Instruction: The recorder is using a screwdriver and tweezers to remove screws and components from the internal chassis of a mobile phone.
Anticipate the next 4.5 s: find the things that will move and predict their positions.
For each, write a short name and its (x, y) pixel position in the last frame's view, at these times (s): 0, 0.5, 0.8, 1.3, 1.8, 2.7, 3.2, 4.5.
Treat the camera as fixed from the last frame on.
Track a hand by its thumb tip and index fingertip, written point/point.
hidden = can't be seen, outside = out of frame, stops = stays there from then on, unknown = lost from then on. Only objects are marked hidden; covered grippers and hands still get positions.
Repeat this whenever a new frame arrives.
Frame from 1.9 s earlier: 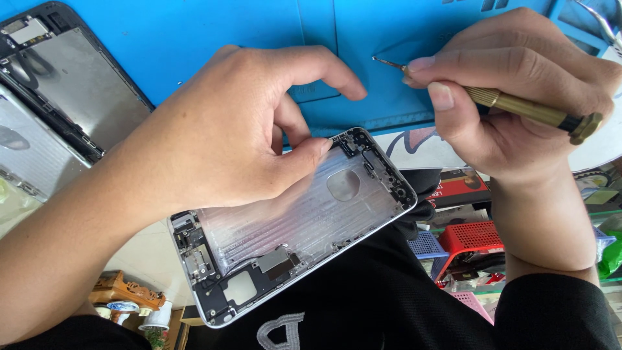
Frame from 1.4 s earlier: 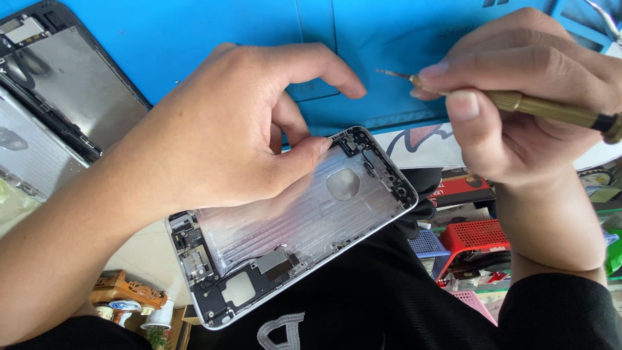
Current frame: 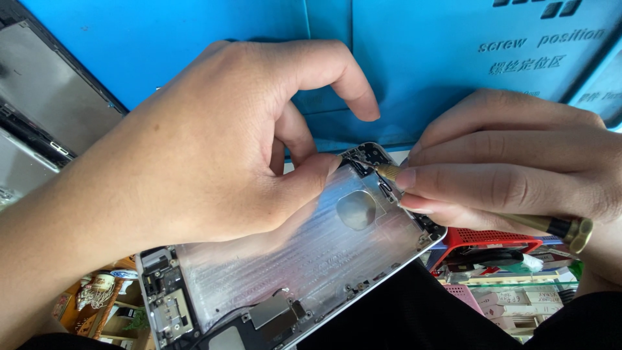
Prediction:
silver phone chassis: (290, 255) (292, 256) (290, 253) (293, 246) (290, 239) (289, 233) (288, 225) (290, 211)
brass precision screwdriver: (481, 207) (480, 209) (467, 217) (436, 215) (403, 212) (405, 220) (388, 215) (385, 199)
left hand: (329, 171)/(356, 123) (326, 170)/(356, 122) (325, 169)/(358, 121) (328, 163)/(356, 116) (323, 162)/(354, 120) (321, 158)/(355, 120) (315, 156)/(350, 116) (323, 147)/(361, 107)
right hand: (416, 224)/(396, 178) (415, 222)/(396, 178) (417, 226)/(391, 185) (406, 235)/(436, 235) (438, 241)/(413, 236) (409, 248)/(445, 231) (393, 249)/(422, 230) (399, 235)/(420, 210)

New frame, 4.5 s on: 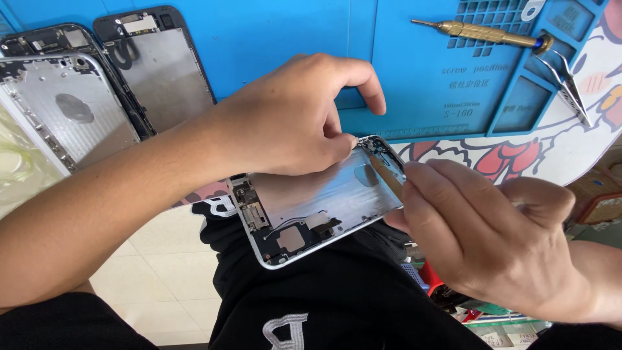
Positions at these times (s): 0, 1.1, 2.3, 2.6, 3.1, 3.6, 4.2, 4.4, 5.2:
silver phone chassis: (321, 194) (322, 193) (325, 202) (324, 213) (340, 206) (335, 213) (325, 223) (335, 215) (332, 216)
brass precision screwdriver: (393, 183) (402, 176) (501, 165) (474, 151) (472, 153) (478, 151) (483, 153) stops
left hand: (346, 143)/(372, 114) (344, 143)/(371, 110) (347, 146)/(371, 115) (355, 153)/(373, 120) (371, 153)/(384, 124) (363, 158)/(379, 129) (349, 169)/(363, 156) (357, 162)/(370, 153) (362, 167)/(376, 148)
right hand: (406, 210)/(420, 186) (413, 206)/(445, 180) (474, 177)/(492, 158) (455, 147)/(462, 126) (448, 151)/(440, 129) (448, 156)/(438, 138) (452, 158)/(434, 140) (457, 154)/(448, 136) (454, 161)/(452, 142)

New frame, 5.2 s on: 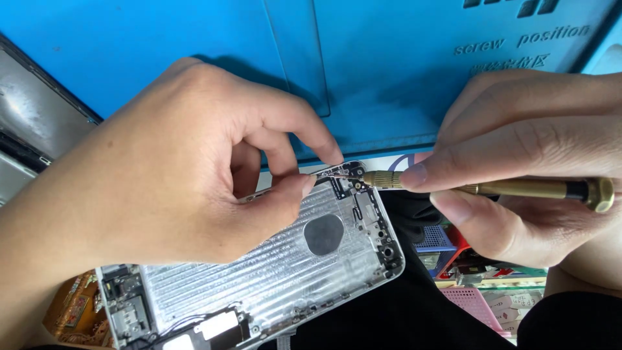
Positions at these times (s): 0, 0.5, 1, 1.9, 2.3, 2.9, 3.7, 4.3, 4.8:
silver phone chassis: (253, 267) (252, 261) (252, 264) (243, 270) (237, 264) (238, 261) (240, 260) stops
brass precision screwdriver: (474, 187) (480, 186) (478, 189) (464, 199) (459, 199) (449, 204) (448, 206) (446, 206) (362, 190)
left hand: (301, 197)/(325, 168) (307, 198)/(327, 175) (303, 191)/(329, 176) (287, 197)/(317, 179) (290, 194)/(314, 180) (289, 190)/(313, 181) (284, 180)/(312, 179) (291, 184)/(308, 180) (287, 179)/(315, 176)
right hand: (431, 188)/(425, 169) (431, 184)/(426, 167) (431, 189)/(425, 170) (407, 190)/(405, 185) (406, 191)/(403, 183) (395, 194)/(391, 186) (395, 200)/(392, 191) (395, 197)/(390, 189) (384, 239)/(374, 205)

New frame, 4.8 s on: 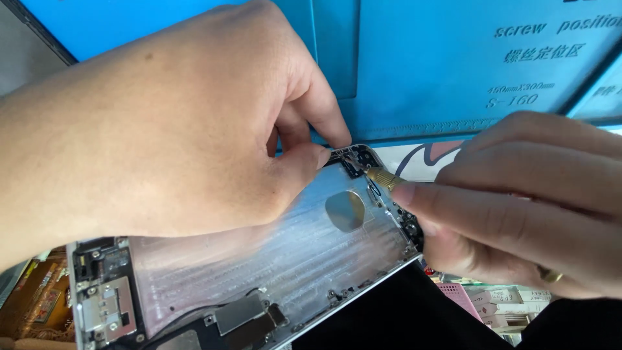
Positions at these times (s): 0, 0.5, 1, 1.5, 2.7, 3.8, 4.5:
silver phone chassis: (255, 251) (266, 248) (264, 240) (276, 229) (279, 232) (276, 232) (272, 221)
brass precision screwdriver: (387, 181) (376, 194) (381, 203) (384, 195) (434, 237) (384, 194) (375, 174)
left hand: (305, 167)/(333, 165) (302, 158)/(325, 153) (293, 162)/(318, 158) (312, 151)/(336, 152) (308, 154)/(341, 154) (326, 163)/(333, 160) (308, 152)/(329, 149)
right hand: (408, 233)/(403, 196) (406, 281)/(403, 222) (378, 275)/(406, 242) (418, 231)/(403, 214) (389, 331)/(396, 202) (397, 324)/(421, 197) (410, 286)/(397, 178)

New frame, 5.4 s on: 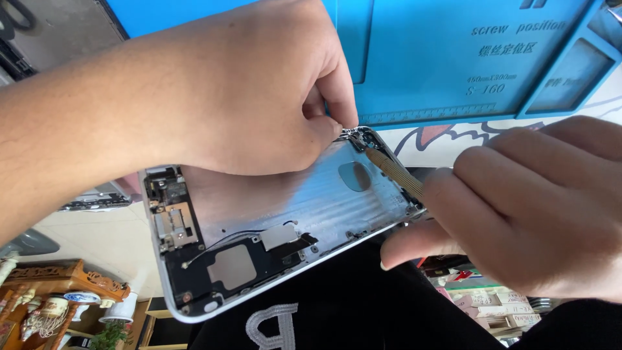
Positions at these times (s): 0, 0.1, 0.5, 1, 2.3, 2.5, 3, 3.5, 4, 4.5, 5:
silver phone chassis: (283, 201) (279, 202) (276, 203) (274, 203) (366, 153) (397, 169) (404, 235) (373, 269) (329, 265) (318, 224) (349, 236)
brass precision screwdriver: (406, 181) (429, 185) (372, 157) (381, 161) outside outside outside outside (517, 201) (507, 186) (531, 182)
left hand: (315, 142)/(335, 133) (313, 145)/(339, 131) (315, 138)/(335, 137) (319, 137)/(336, 134) (359, 51)/(390, 12) (371, 80)/(391, 45) (372, 152)/(395, 120) (353, 175)/(376, 145) (343, 179)/(372, 162) (343, 158)/(368, 133) (357, 170)/(366, 148)
right hand: (433, 256)/(462, 200) (413, 266)/(389, 156) (399, 264)/(388, 170) (421, 273)/(397, 189) (477, 174)/(549, 101) (526, 179)/(600, 113) (545, 299)/(601, 206) outside/(560, 248) (462, 322)/(490, 200) (430, 265)/(475, 207) (455, 225)/(511, 212)

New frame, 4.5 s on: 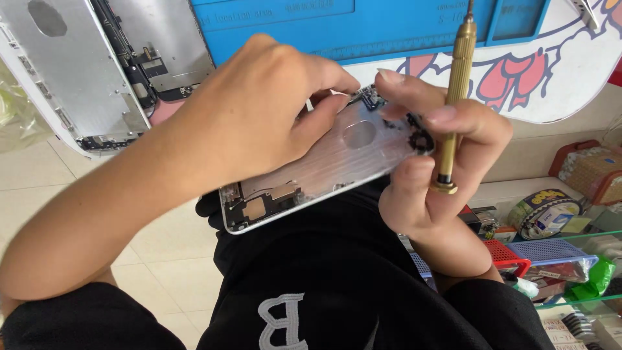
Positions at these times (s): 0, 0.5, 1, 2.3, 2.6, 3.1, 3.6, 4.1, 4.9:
silver phone chassis: (319, 161) (345, 172) (361, 190) (356, 179) (356, 167) (355, 156) (332, 153) (318, 170) (326, 180)
brass precision screwdriver: (457, 89) (475, 88) (512, 123) (497, 136) (494, 115) (496, 91) (533, 76) (414, 98) (423, 120)
left hand: (335, 108)/(353, 86) (347, 117)/(352, 104) (352, 134)/(355, 122) (344, 125)/(362, 99) (339, 113)/(361, 91) (341, 102)/(368, 75) (331, 99)/(355, 76) (316, 113)/(337, 101) (325, 131)/(334, 118)
right hand: (411, 164)/(440, 121) (427, 137)/(467, 119) (473, 235)/(494, 184) (471, 204)/(398, 188) (419, 178)/(481, 154) (431, 193)/(465, 137) (597, 137)/(538, 70) (386, 105)/(382, 100) (394, 132)/(393, 109)

